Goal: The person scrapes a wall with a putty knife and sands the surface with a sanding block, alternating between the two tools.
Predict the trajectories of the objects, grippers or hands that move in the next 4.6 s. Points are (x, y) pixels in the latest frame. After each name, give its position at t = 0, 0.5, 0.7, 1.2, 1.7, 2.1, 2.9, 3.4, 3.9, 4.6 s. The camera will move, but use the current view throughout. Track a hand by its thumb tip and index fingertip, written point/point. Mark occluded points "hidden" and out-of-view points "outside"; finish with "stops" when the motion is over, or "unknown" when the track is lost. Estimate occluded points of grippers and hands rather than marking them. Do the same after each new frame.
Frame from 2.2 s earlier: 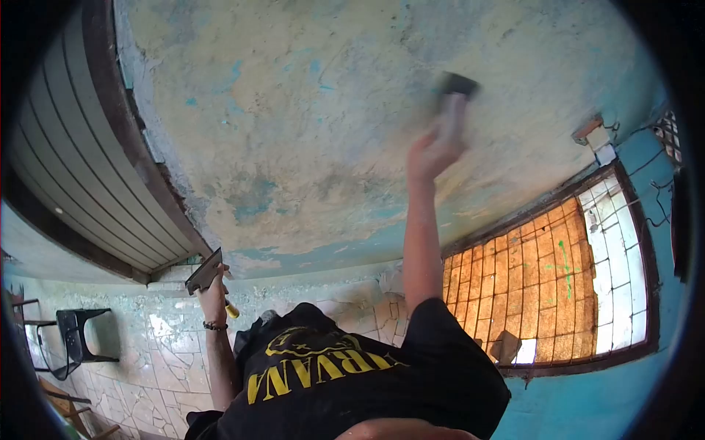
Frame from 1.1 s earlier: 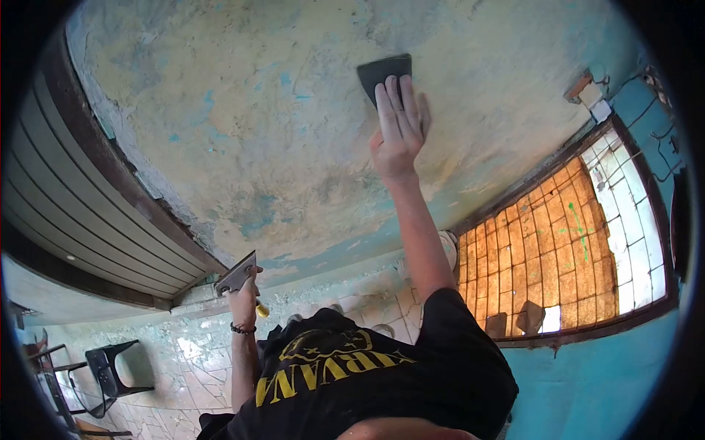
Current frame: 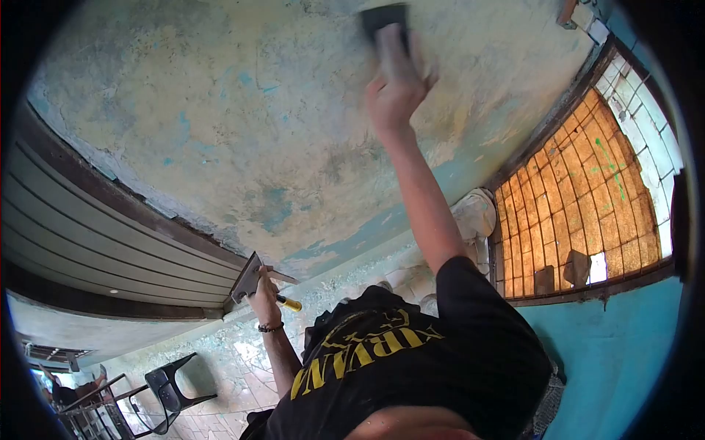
black sandpaper pad: (384, 25) (376, 28) (346, 37) (351, 44) (315, 84) (506, 115) (481, 59) (481, 57) (474, 47) (299, 21)
yellow-handled putty knife: (251, 282) (258, 289) (262, 283) (280, 268) (290, 239) (384, 125) (404, 95) (385, 114) (372, 123) (232, 179)
left hand: (262, 267)/(269, 270) (268, 274)/(273, 280) (274, 269)/(280, 274) (295, 257)/(300, 262) (308, 230)/(300, 213) (386, 119)/(357, 65) (406, 90)/(404, 86) (384, 111)/(357, 78) (369, 122)/(339, 82) (246, 167)/(247, 174)
right hand: (386, 69)/(382, 33) (388, 70)/(379, 38) (373, 75)/(351, 46) (382, 81)/(360, 54) (356, 107)/(329, 86) (507, 126)/(510, 133) (472, 70)/(482, 60) (475, 67)/(486, 55) (473, 60)/(482, 42) (296, 62)/(272, 22)

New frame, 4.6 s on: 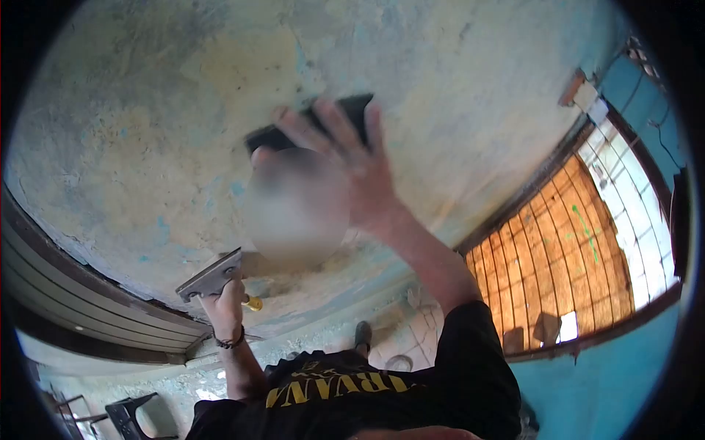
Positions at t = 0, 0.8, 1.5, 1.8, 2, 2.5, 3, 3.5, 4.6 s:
black sandpaper pad: (312, 124) outside hidden hidden hidden hidden hidden hidden hidden
yellow-handled putty knife: (215, 277) (200, 290) (205, 290) (196, 299) (195, 302) (194, 301) (199, 300) (206, 295) (327, 254)
left hand: (230, 265)/(231, 274) (214, 292)/(214, 292) (218, 294)/(217, 294) (212, 304)/(212, 306) (212, 306)/(212, 307) (211, 305)/(214, 305) (217, 302)/(218, 304) (221, 284)/(223, 290) (344, 227)/(349, 242)
right hand: (301, 178)/(278, 122) (220, 77)/outside unknown

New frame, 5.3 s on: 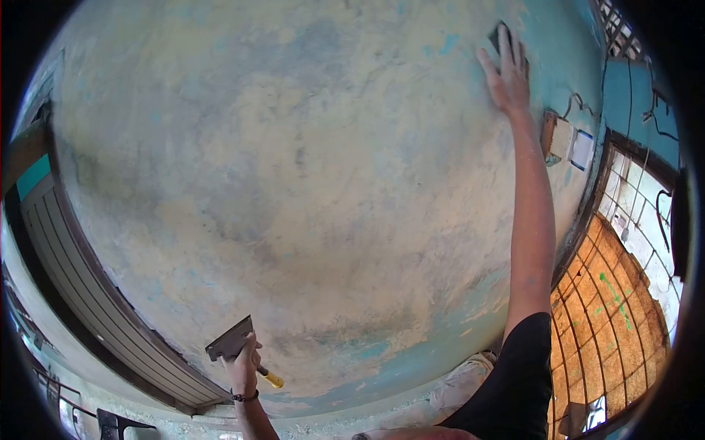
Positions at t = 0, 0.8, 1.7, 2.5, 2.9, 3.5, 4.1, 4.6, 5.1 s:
black sandpaper pad: (503, 42) hidden (104, 77) (491, 70) (353, 4) (55, 135) (112, 118) (408, 52) (520, 114)
yellow-handled putty knife: (233, 343) (150, 354) (155, 355) (188, 357) (173, 371) (133, 376) (152, 372) (185, 365) (210, 369)
left hand: (248, 331)/(252, 345) (160, 349)/(162, 355) (165, 355)/(166, 357) (201, 353)/(202, 357) (182, 367)/(185, 370) (139, 371)/(141, 373) (159, 370)/(161, 372) (196, 362)/(199, 365) (224, 368)/(224, 372)
right hand: (479, 53)/(505, 27) (114, 68)/outside (96, 122)/(100, 51) (474, 70)/(502, 57) (314, 22)/outside (57, 176)/(46, 121) (118, 169)/(99, 117) (382, 80)/(410, 34) (503, 114)/(526, 100)

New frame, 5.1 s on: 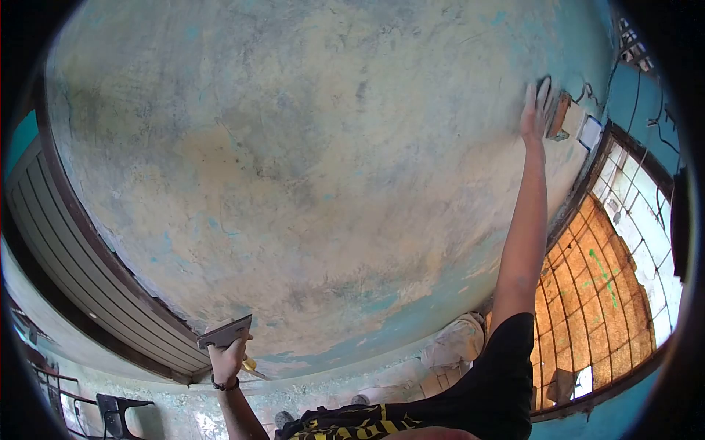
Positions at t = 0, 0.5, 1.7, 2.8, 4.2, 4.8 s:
black sandpaper pad: (544, 90) (465, 26) (120, 27) (528, 61) hidden hidden
yellow-handled putty knife: (227, 335) (193, 334) (175, 339) (205, 348) (119, 370) (114, 361)
left hand: (243, 331)/(244, 336) (209, 329)/(206, 327) (188, 336)/(183, 331) (222, 345)/(224, 348) (127, 365)/(128, 371) (124, 360)/(125, 365)
right hand: (531, 87)/(550, 79) (431, 39)/(471, 9) (107, 89)/(104, 11) (517, 65)/(532, 49) unknown

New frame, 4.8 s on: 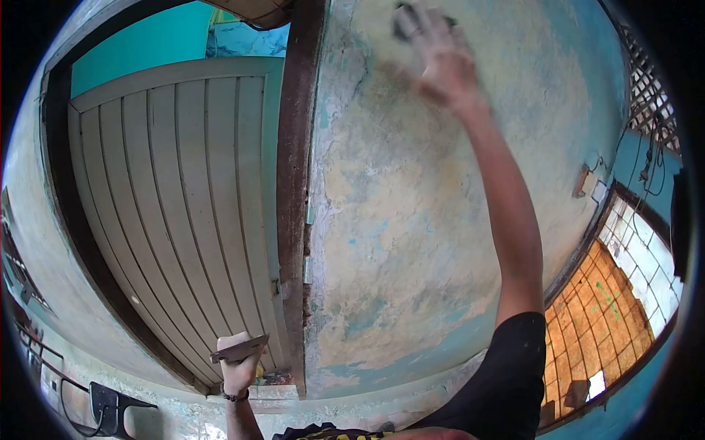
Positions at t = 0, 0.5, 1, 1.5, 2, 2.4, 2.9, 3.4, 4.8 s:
black sandpaper pad: (421, 24) (447, 7) (471, 28) (518, 57) (523, 64) (524, 65) (524, 66) hidden hidden
yellow-handled putty knife: (240, 351) (244, 345) (273, 269) (412, 46) (398, 28) (383, 21) (398, 25) (415, 28) (407, 1)
left hand: (261, 349)/(259, 355) (264, 340)/(261, 343) (284, 290)/(278, 256) (401, 68)/(384, 46) (370, 53)/(378, 9) (366, 43)/(385, 16) (384, 40)/(394, 19) (403, 47)/(412, 25) (393, 16)/(408, 0)
right hand: (394, 48)/(418, 6) (396, 17)/outside (433, 46)/(460, 10) (493, 66)/(514, 41) (494, 69)/(517, 46) unknown

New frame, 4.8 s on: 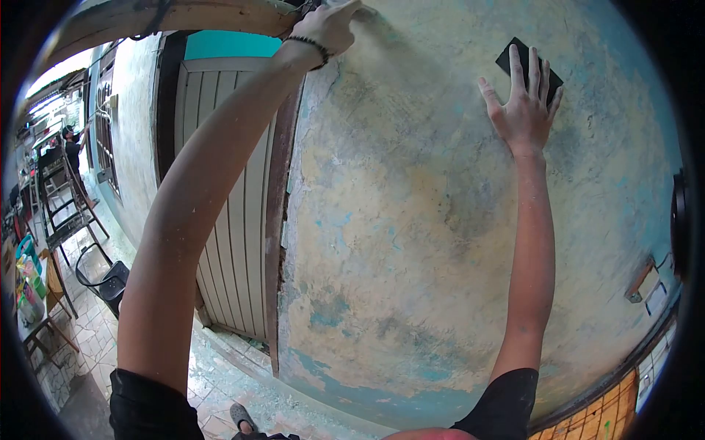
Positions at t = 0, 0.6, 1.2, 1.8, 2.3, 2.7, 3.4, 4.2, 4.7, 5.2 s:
black sandpaper pad: hidden (529, 70) (507, 79) (467, 32) (500, 35) (381, 8) (540, 73) (325, 74) (449, 72) (488, 76)
yellow-handled putty knife: (359, 10) (369, 6) (308, 82) (268, 149) (230, 267) (229, 259) (201, 274) (246, 252) (270, 285) (287, 325)
left hand: (342, 26)/(367, 9) (347, 16)/outside outside (259, 168)/(273, 148) (223, 281)/(230, 264) (221, 272)/(230, 256) (198, 284)/(202, 261) (243, 267)/(248, 263) (271, 299)/(276, 293) (291, 340)/(295, 332)

